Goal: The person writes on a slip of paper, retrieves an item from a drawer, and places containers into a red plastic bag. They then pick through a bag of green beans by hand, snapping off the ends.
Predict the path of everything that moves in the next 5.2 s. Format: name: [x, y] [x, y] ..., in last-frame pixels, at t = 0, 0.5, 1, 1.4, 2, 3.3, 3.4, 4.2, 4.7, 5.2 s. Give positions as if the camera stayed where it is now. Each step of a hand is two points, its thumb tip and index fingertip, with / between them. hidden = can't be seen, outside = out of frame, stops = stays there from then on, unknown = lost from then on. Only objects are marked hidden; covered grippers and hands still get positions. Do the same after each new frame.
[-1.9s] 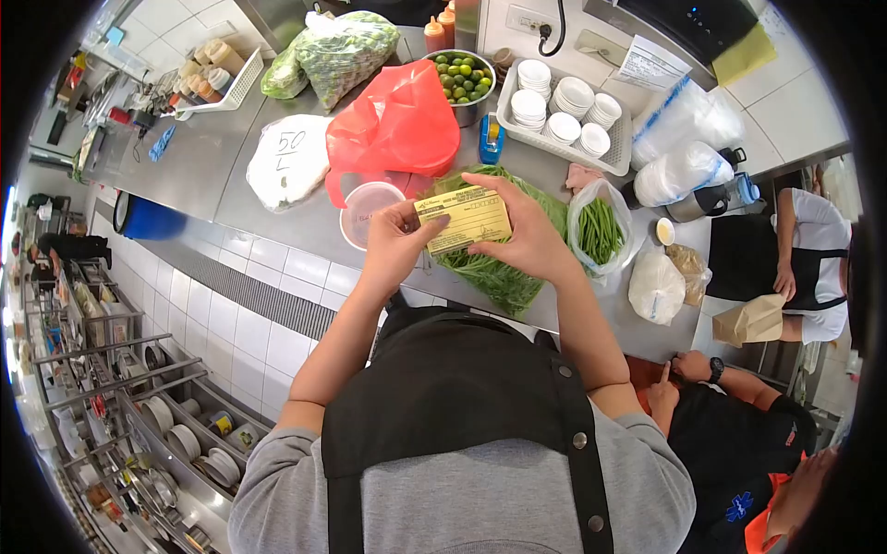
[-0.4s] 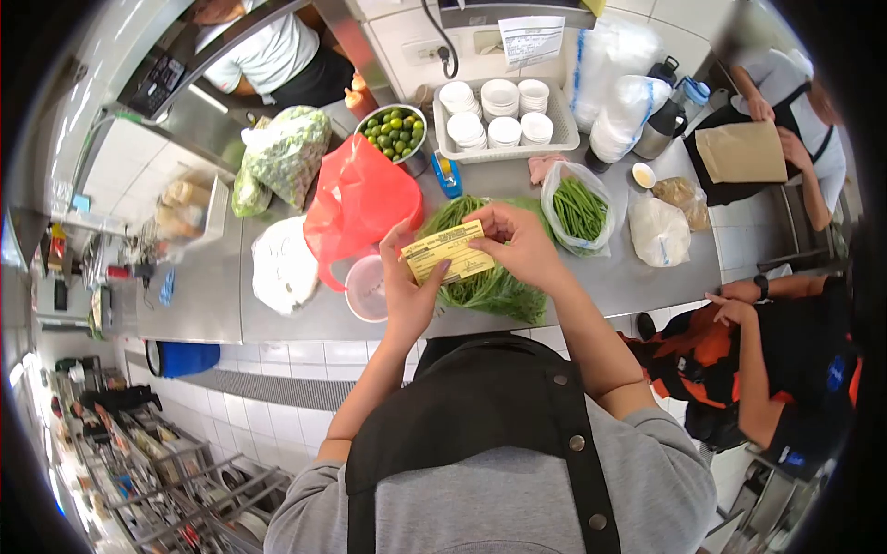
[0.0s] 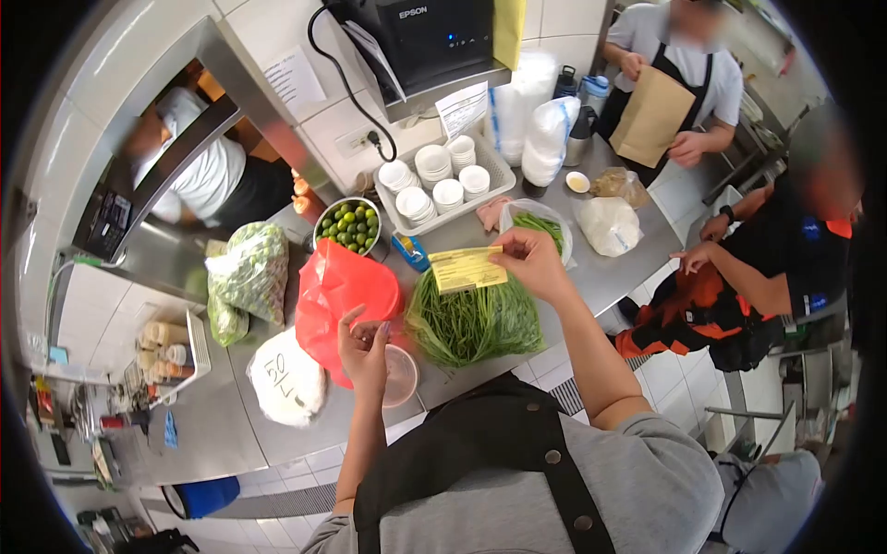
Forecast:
yellow printed slip: [467, 269] [453, 307] [461, 284] [468, 273] [471, 224] [477, 258] [480, 254] [495, 259] [467, 334] [464, 358]
left hand: [385, 326]/[363, 307] [440, 304]/[439, 299] [439, 300]/[435, 304] [440, 286]/[438, 291] [445, 287]/[437, 277] [523, 12]/outside outside [535, 175]/[528, 128] [470, 354]/[455, 333] [442, 376]/[438, 376]
right hand: [492, 260]/[493, 253] [474, 287]/[473, 282] [478, 261]/[478, 257] [485, 252]/[486, 248] [502, 205]/[495, 202] [499, 258]/[496, 252] [502, 255]/[499, 248] [519, 258]/[516, 252] [490, 323]/[489, 319] [490, 327]/[480, 328]

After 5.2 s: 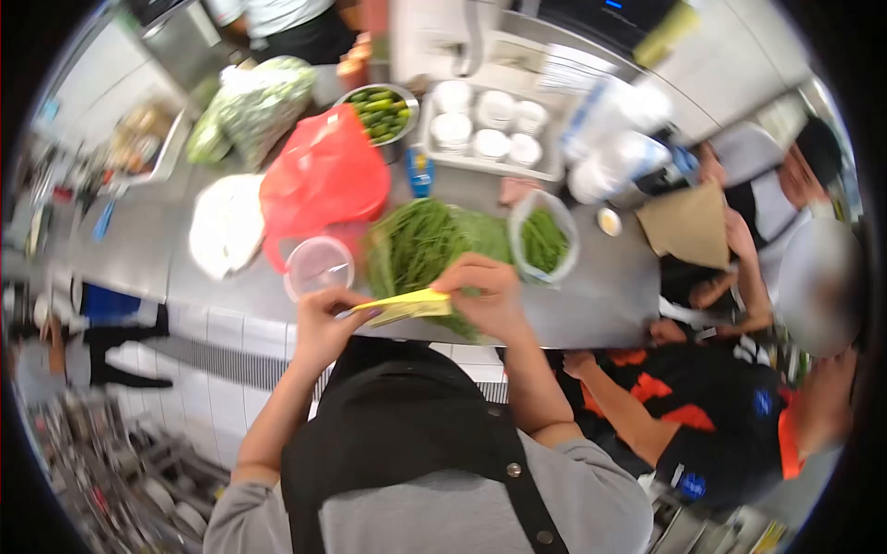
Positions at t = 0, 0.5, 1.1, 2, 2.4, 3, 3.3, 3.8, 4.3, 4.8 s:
yellow printed slip: [406, 305] [351, 312] [193, 282] [236, 273] [199, 263] [205, 240] [207, 240] [209, 240] [211, 239] [227, 280]
left hand: [373, 309]/[369, 306] [330, 337]/[320, 287] [209, 309]/[220, 287] [246, 300]/[259, 288] [217, 291]/[237, 268] [204, 269]/[214, 243] [196, 257]/[202, 230] [209, 275]/[220, 242] [216, 252]/[227, 245] [225, 285]/[233, 291]
right hand: [452, 291]/[443, 285] [369, 295]/[361, 293] [179, 266]/[173, 262] [232, 266]/[237, 259] [185, 243]/[194, 211] [169, 254]/[152, 224] [162, 255]/[139, 224] [174, 264]/[150, 231] [243, 258]/[252, 223] [255, 342]/[268, 344]

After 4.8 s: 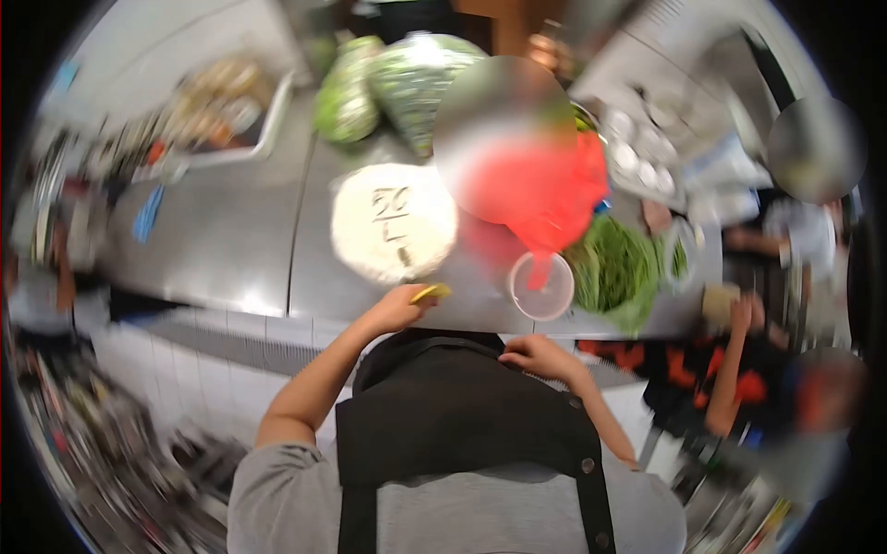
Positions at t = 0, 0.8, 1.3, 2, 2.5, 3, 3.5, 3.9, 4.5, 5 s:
yellow printed slip: [430, 294] [404, 378] [337, 368] [334, 343] [327, 341] [322, 324] [327, 361] [274, 311] [761, 74] [801, 83]
yellow pen: hidden hidden hidden hidden [366, 333] [489, 329] [716, 303] [769, 212] stops
left hand: [434, 301]/[435, 305] [409, 376]/[418, 376] [350, 361]/[351, 367] [353, 337]/[347, 340] [346, 337]/[339, 339] [334, 316]/[334, 316] [311, 352]/[324, 341] [277, 299]/[272, 283] [765, 95]/[761, 75] [794, 95]/[799, 85]
right hand: [502, 362]/[512, 362] [396, 374]/[373, 358] [380, 345]/[363, 326] [384, 318]/[372, 308] [380, 341]/[376, 328] [410, 382]/[411, 380] [719, 269]/[708, 258] [766, 212]/[793, 189] [769, 199]/[791, 174] [773, 207]/[793, 175]

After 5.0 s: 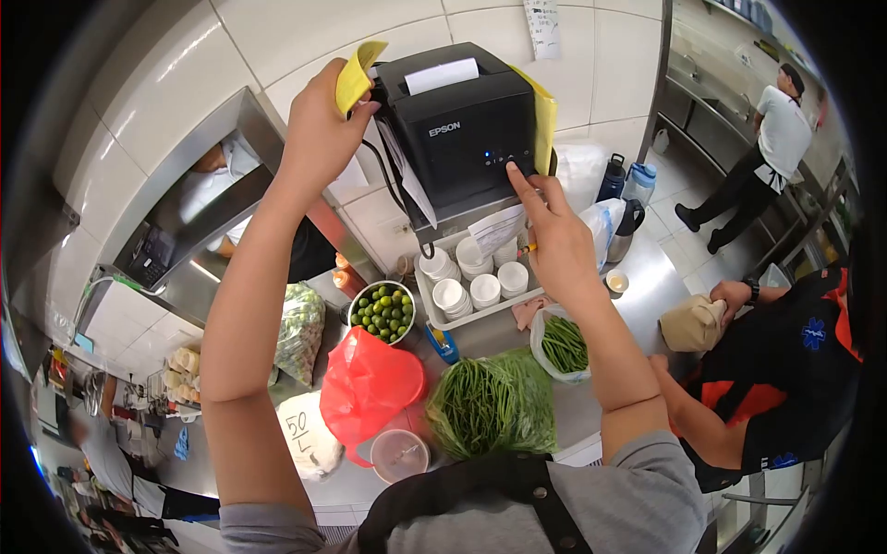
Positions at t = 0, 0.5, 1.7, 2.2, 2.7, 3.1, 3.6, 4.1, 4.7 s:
yellow printed slip: [358, 76] [410, 157] [386, 126] [290, 322] [433, 457] [534, 485] [580, 463] [585, 456] [586, 458]
yellow pen: [531, 248] [527, 73] [510, 25] [504, 20] [599, 306] [604, 395] [619, 405] [595, 397] [597, 400]
white slip of receipt paper: [442, 76] [442, 76] [442, 76] [432, 64] [565, 338] [588, 416] [586, 409] [576, 414] [578, 413]
left hand: [375, 103]/[363, 81] [389, 128]/[394, 117] [377, 125]/[370, 111] [357, 359]/[337, 322] [462, 479]/[461, 460] [524, 485]/[535, 472] [574, 447]/[577, 436] [573, 442]/[579, 428] [573, 443]/[580, 428]
right hand: [549, 233]/[513, 167] [526, 76]/[494, 61] [505, 46]/[482, 29] [467, 54]/[454, 26] [497, 297]/[476, 239] [597, 407]/[601, 396] [609, 392]/[604, 387] [574, 388]/[584, 402] [577, 390]/[587, 402]

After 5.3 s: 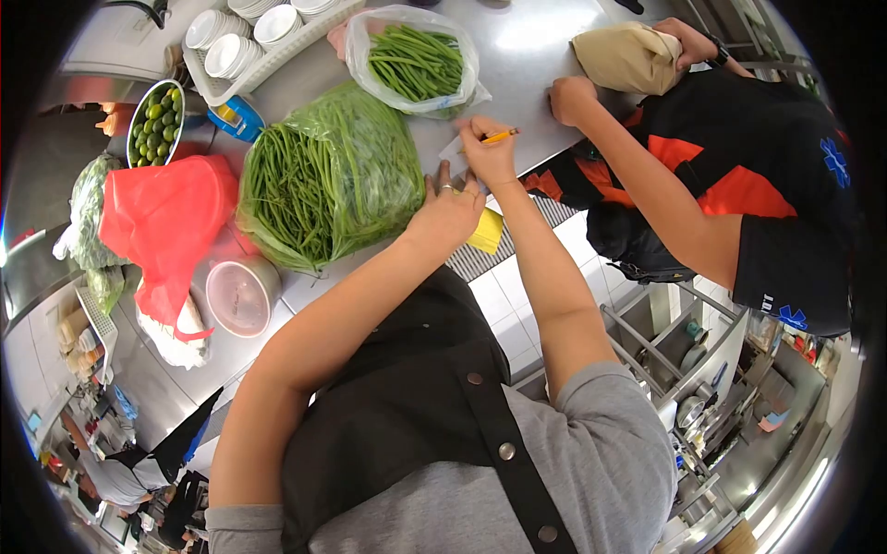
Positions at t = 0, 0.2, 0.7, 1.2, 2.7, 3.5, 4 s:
yellow pen: [491, 138] [492, 138] [499, 134] [521, 129] [541, 138] [496, 146] [492, 148]
right hand: [459, 122]/[478, 142] [461, 122]/[477, 141] [467, 116]/[488, 137] [490, 107]/[497, 129] [535, 101]/[522, 125] [457, 132]/[481, 152] [456, 134]/[479, 153]

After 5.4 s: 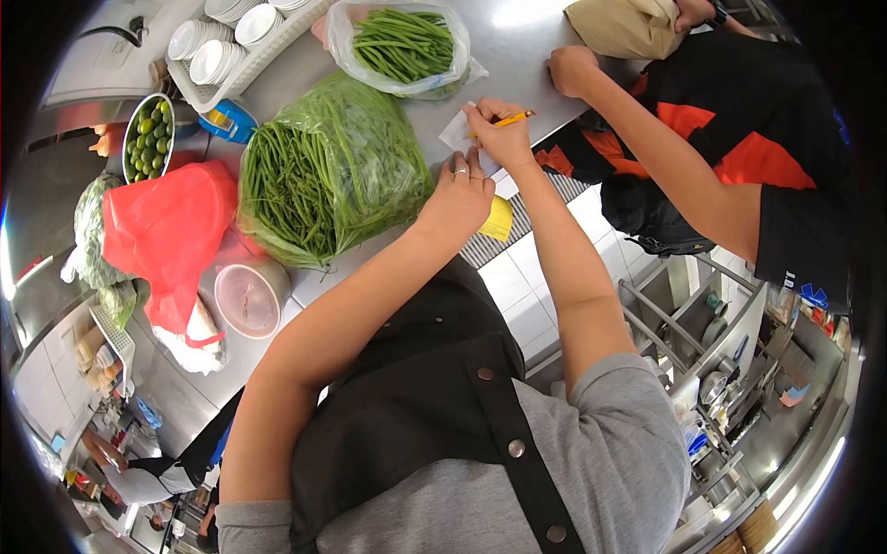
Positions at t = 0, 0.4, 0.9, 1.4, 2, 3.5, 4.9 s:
right hand: [462, 112]/[486, 128] [467, 109]/[491, 126] [473, 106]/[492, 123] [477, 100]/[495, 120] [483, 98]/[502, 118] [487, 96]/[506, 116] [492, 94]/[508, 115]

